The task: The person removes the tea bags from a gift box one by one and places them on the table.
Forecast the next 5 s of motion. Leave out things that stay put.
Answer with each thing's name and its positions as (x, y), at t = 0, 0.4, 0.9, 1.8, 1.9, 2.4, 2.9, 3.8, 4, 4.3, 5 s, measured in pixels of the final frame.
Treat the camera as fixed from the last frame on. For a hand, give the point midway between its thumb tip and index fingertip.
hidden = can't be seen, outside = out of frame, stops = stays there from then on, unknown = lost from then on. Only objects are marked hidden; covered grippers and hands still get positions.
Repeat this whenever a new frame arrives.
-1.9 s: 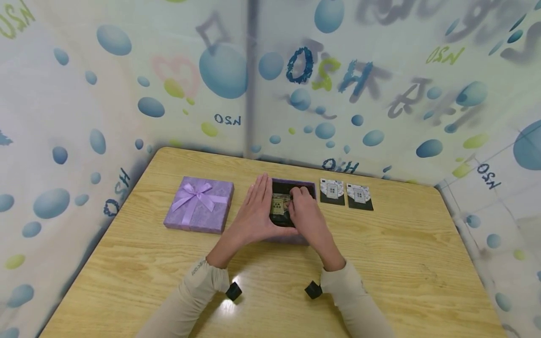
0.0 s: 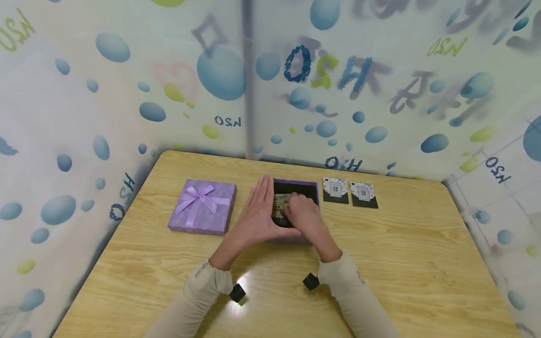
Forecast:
black tea bag with pale yellow label: (281, 207) (281, 206) (281, 206) (280, 205) (279, 205) (284, 200) (296, 192) (300, 193) (301, 191) (303, 189) (308, 194)
right hand: (282, 211) (283, 201) (281, 201) (275, 202) (274, 201) (286, 194) (301, 185) (304, 188) (305, 187) (309, 186) (316, 192)

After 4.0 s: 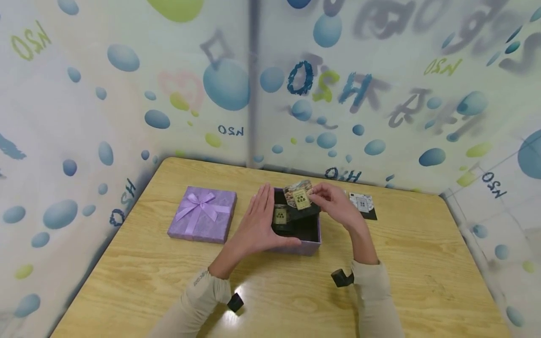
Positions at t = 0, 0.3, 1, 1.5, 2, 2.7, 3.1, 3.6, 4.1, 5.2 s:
black tea bag with pale yellow label: (302, 200) (304, 198) (308, 203) (324, 195) (350, 188) (378, 197) (387, 205) (391, 207) stops
right hand: (305, 196) (310, 195) (316, 201) (330, 195) (357, 189) (384, 195) (395, 202) (398, 205) (396, 212) (355, 194)

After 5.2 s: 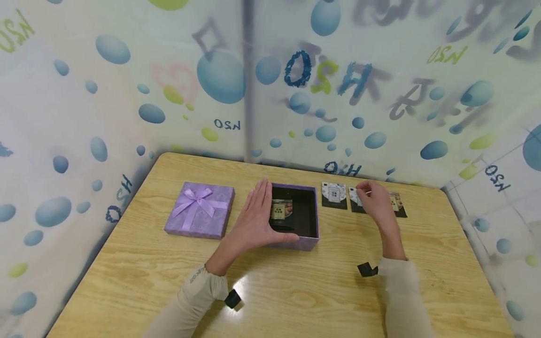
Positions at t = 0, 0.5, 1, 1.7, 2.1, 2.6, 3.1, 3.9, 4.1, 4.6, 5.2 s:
right hand: (354, 189) (313, 195) (288, 205) (276, 221) (277, 223) (279, 210) (280, 203) (280, 199) stops

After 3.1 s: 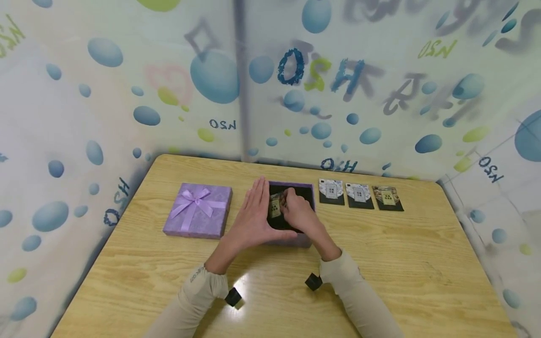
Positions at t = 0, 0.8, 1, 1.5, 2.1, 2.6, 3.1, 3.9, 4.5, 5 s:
black tea bag with pale yellow label: (276, 206) (277, 204) (277, 204) (276, 202) (275, 202) (275, 202) (279, 202) (286, 197) (293, 199) (303, 198)
right hand: (278, 201) (277, 197) (278, 196) (278, 193) (276, 195) (278, 195) (284, 194) (295, 190) (302, 194) (313, 195)

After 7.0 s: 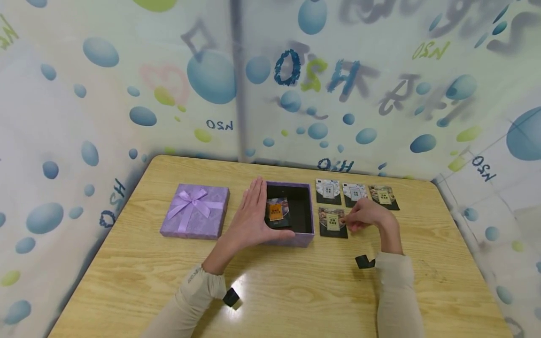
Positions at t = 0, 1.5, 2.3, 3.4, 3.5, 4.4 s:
right hand: (341, 224) (282, 207) (277, 206) (272, 208) (273, 205) (275, 198)

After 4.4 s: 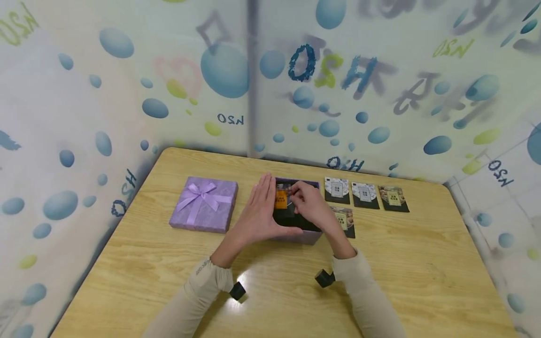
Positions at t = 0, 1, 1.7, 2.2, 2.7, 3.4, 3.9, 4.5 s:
black tea bag with orange label: (282, 200) (287, 197) (292, 196) (297, 194) (303, 193) (317, 202) (335, 202) (362, 208)
right hand: (284, 195) (292, 192) (299, 190) (304, 189) (309, 188) (325, 198) (343, 199) (372, 205)

